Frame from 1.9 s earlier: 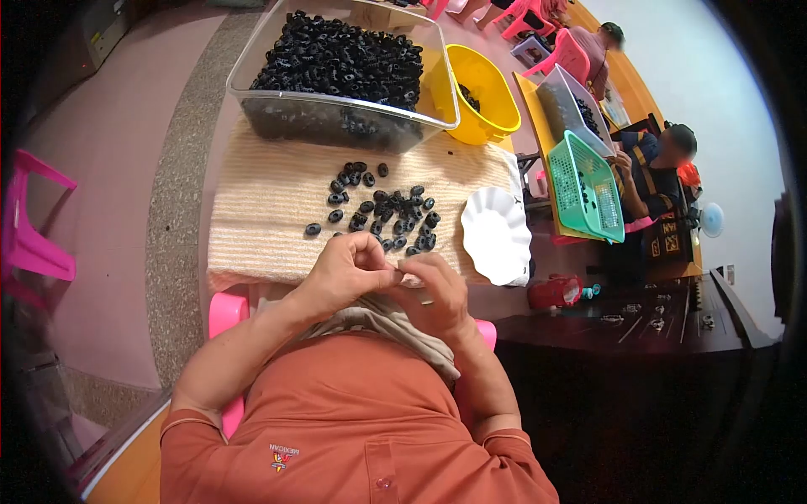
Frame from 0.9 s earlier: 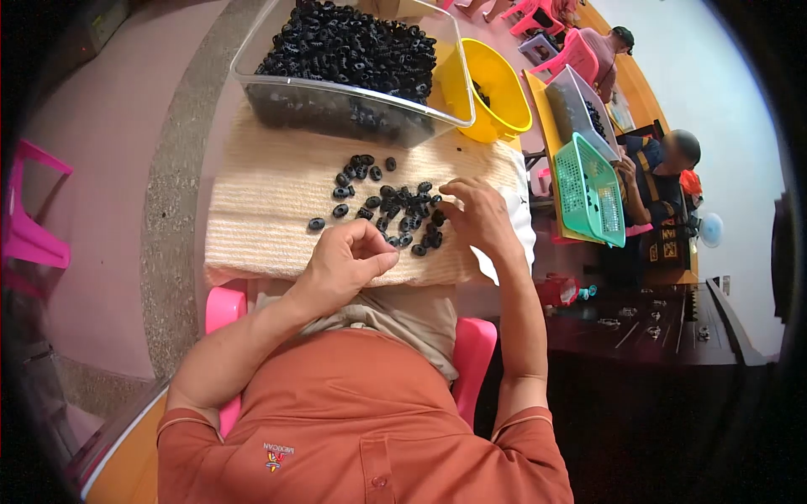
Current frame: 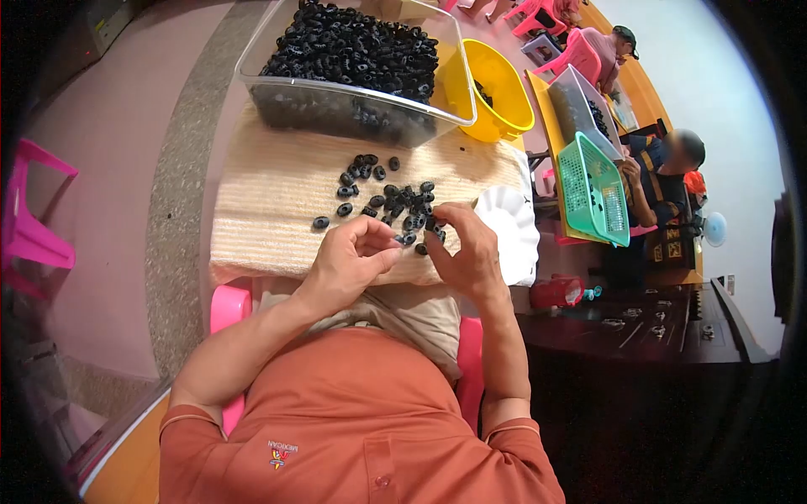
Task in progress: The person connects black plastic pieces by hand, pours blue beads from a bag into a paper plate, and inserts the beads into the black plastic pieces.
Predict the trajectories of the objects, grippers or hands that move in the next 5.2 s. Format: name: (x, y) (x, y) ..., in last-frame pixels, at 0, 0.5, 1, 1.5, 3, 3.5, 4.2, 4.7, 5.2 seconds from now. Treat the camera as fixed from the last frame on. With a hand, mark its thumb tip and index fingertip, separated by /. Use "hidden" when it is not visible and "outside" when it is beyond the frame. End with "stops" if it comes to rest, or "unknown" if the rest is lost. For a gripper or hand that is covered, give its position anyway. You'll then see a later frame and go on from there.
black oval plastic piece: (431, 223) (397, 240) (396, 238) (398, 245) (389, 231) (375, 216) (378, 222) stops
left hand: (397, 252)/(392, 242) (392, 247)/(395, 237) (387, 240)/(391, 230) (389, 238)/(394, 236) (388, 237)/(386, 227) (375, 223)/(373, 211) (379, 229)/(378, 220) stops
right hand: (431, 234)/(437, 211) (396, 259)/(404, 231) (394, 263)/(406, 232) (393, 264)/(399, 237) (417, 258)/(423, 235) (430, 252)/(423, 231) (427, 233)/(412, 219) (425, 233)/(414, 222) (431, 222)/(428, 207)

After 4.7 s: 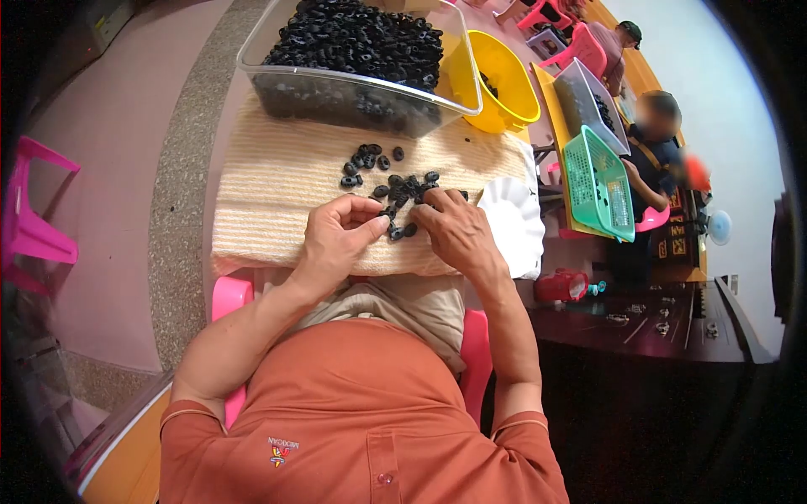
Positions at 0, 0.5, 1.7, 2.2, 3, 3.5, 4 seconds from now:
left hand: (385, 220)/(383, 211) (384, 218)/(381, 212) (386, 221)/(386, 211) (387, 223)/(388, 215) (390, 238)/(399, 233) (389, 237)/(398, 231) (385, 242)/(398, 223)
right hand: (430, 224)/(419, 213) (436, 213)/(432, 197) (425, 212)/(422, 204) (425, 213)/(422, 204) (493, 271)/(497, 264) (505, 273)/(510, 268) (528, 277)/(535, 273)

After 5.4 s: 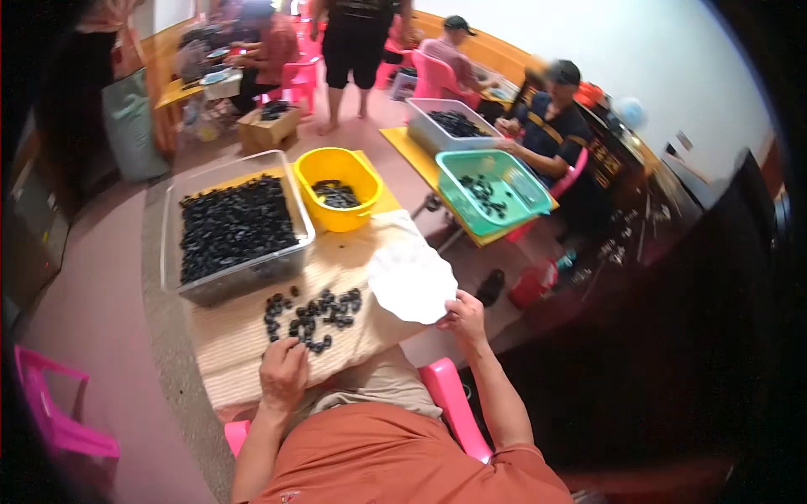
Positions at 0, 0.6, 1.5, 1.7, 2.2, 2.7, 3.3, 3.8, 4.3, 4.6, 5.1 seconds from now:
white scalloped paper plate: (412, 282) (448, 256) (446, 253) (429, 264) (412, 278) (406, 281) (407, 280) stops
left hand: (302, 352)/(301, 346) (303, 351)/(302, 344) (304, 351)/(303, 344) (305, 351)/(304, 343) (329, 358)/(325, 343) (324, 339)/(325, 321) (354, 313)/(354, 302) (342, 315)/(347, 308) (342, 312)/(353, 302) (354, 312)/(358, 300) (353, 305)/(353, 294)
right hand: (448, 301)/(442, 294) (477, 282)/(473, 275) (471, 277)/(468, 274) (456, 284)/(452, 279) (439, 292)/(438, 282) (436, 290)/(438, 280) (434, 293)/(438, 282) (441, 293)/(448, 282) (509, 183)/(515, 185) (529, 141)/(540, 146) (550, 126)/(570, 135)

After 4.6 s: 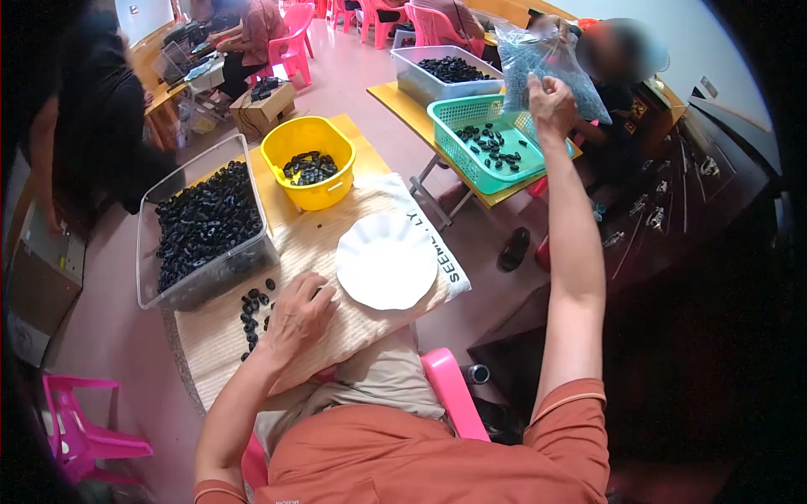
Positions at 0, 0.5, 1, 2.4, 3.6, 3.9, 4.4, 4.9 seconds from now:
clear bag of blue beads: (549, 76) (541, 82) (535, 88) (525, 100) (162, 485) (206, 474) (285, 462) (324, 442)
left hand: (328, 305)/(329, 292) (322, 299)/(319, 287) (320, 300)/(317, 290) (307, 329)/(303, 320) (299, 327)/(272, 275) (300, 334)/(285, 299) (300, 349)/(297, 342) (307, 399)/(301, 386)
right hand: (531, 74)/(547, 80) (558, 57)/(585, 68) (551, 61)/(553, 70) (551, 35)/(558, 58) (422, 189)/(433, 213) (444, 230)/(448, 246) (477, 295)/(468, 306) (460, 339)/(453, 348)

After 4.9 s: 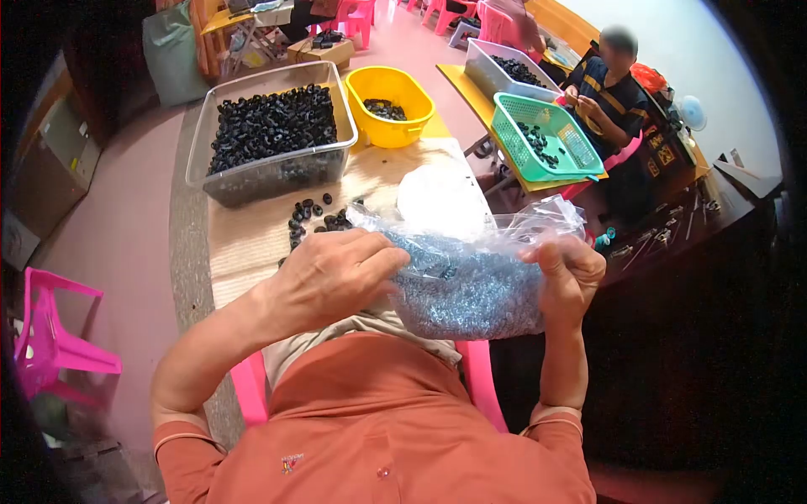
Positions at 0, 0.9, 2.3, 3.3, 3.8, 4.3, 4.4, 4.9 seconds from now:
clear bag of blue beads: (469, 277) (430, 294) (400, 294) (401, 295) (404, 296) (412, 297) stops
left hand: (387, 284)/(395, 263) (360, 316)/(364, 310) (364, 317)/(358, 301) (366, 323)/(355, 310) (355, 314)/(355, 289) (360, 289)/(368, 268) (357, 285)/(364, 271) (353, 256)/(353, 254)
right hand: (540, 244)/(532, 253) (494, 276)/(486, 279) (471, 266)/(460, 266) (471, 270)/(461, 270) (475, 274)/(470, 270) (468, 298)/(482, 293) (471, 297)/(483, 289) (487, 291)/(497, 276)

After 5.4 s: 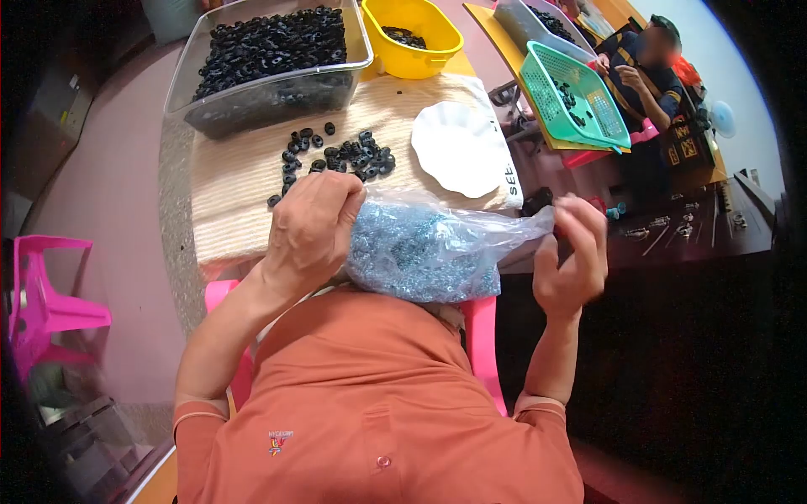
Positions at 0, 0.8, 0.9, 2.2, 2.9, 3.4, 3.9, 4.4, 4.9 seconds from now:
clear bag of blue beads: (422, 248) (390, 248) (388, 247) (402, 236) (403, 237) (397, 242) (394, 245) (394, 245) (400, 241)
left hand: (358, 194)/(353, 194) (363, 199)/(357, 194) (362, 196)/(355, 191) (343, 181)/(338, 181) (354, 184)/(349, 185) (356, 185)/(350, 189) (359, 191)/(353, 190) (359, 193)/(353, 192) (350, 190)/(345, 190)
right hand: (548, 233)/(552, 217) (417, 247)/(395, 212) (411, 250)/(385, 212) (350, 250)/(347, 220) (382, 269)/(374, 212) (398, 264)/(374, 201) (428, 265)/(428, 252) (410, 253)/(381, 212) (357, 261)/(355, 229)

